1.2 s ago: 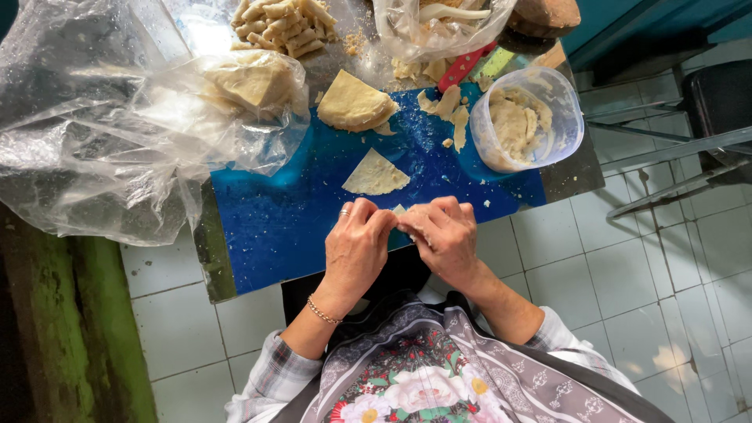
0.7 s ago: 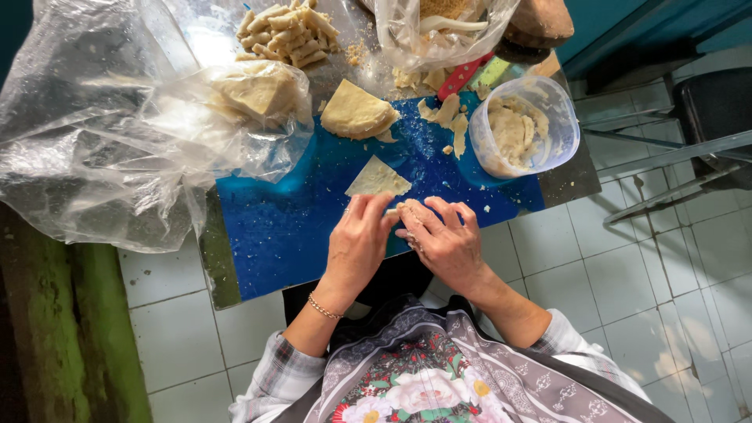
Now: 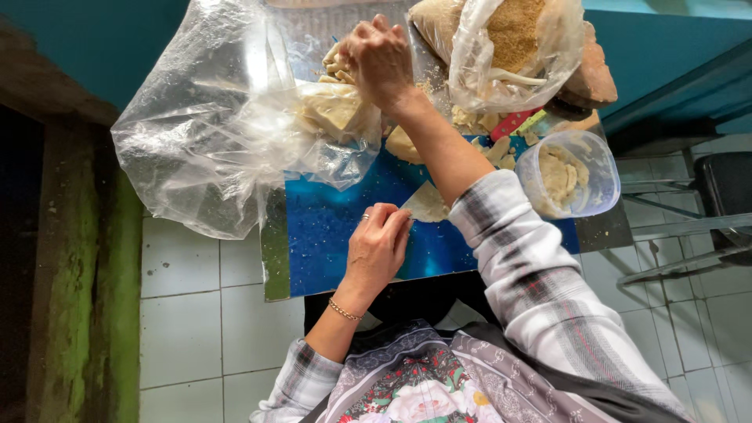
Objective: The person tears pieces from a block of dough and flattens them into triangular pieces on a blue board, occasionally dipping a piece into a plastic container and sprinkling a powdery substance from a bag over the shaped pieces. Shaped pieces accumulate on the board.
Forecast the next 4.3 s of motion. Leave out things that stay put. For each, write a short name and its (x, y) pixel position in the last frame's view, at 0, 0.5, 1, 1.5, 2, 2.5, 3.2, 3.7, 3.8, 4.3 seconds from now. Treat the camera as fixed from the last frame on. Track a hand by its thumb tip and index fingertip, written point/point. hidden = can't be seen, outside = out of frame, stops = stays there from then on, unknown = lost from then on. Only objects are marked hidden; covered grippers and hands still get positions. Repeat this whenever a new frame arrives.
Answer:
white plastic spoon: (515, 79) hidden hidden hidden (516, 46) (532, 46) (454, 202) (457, 204) (458, 199) (555, 34)
left hand: (408, 223)/(407, 214) (405, 221)/(405, 208) (399, 216)/(400, 208) (399, 220)/(400, 212) (401, 219)/(402, 212) (398, 216)/(400, 209) (404, 212)/(416, 199) (408, 222)/(423, 202) (407, 223)/(420, 206) (402, 213)/(393, 203)
right hand: (348, 56)/(347, 55) (512, 87)/(506, 76) (495, 85)/(493, 79) (493, 54)/(492, 54) (525, 38)/(518, 35) (543, 45)/(536, 40) (458, 194)/(454, 188) (454, 197)/(447, 190) (455, 194)/(451, 186) (562, 23)/(561, 28)

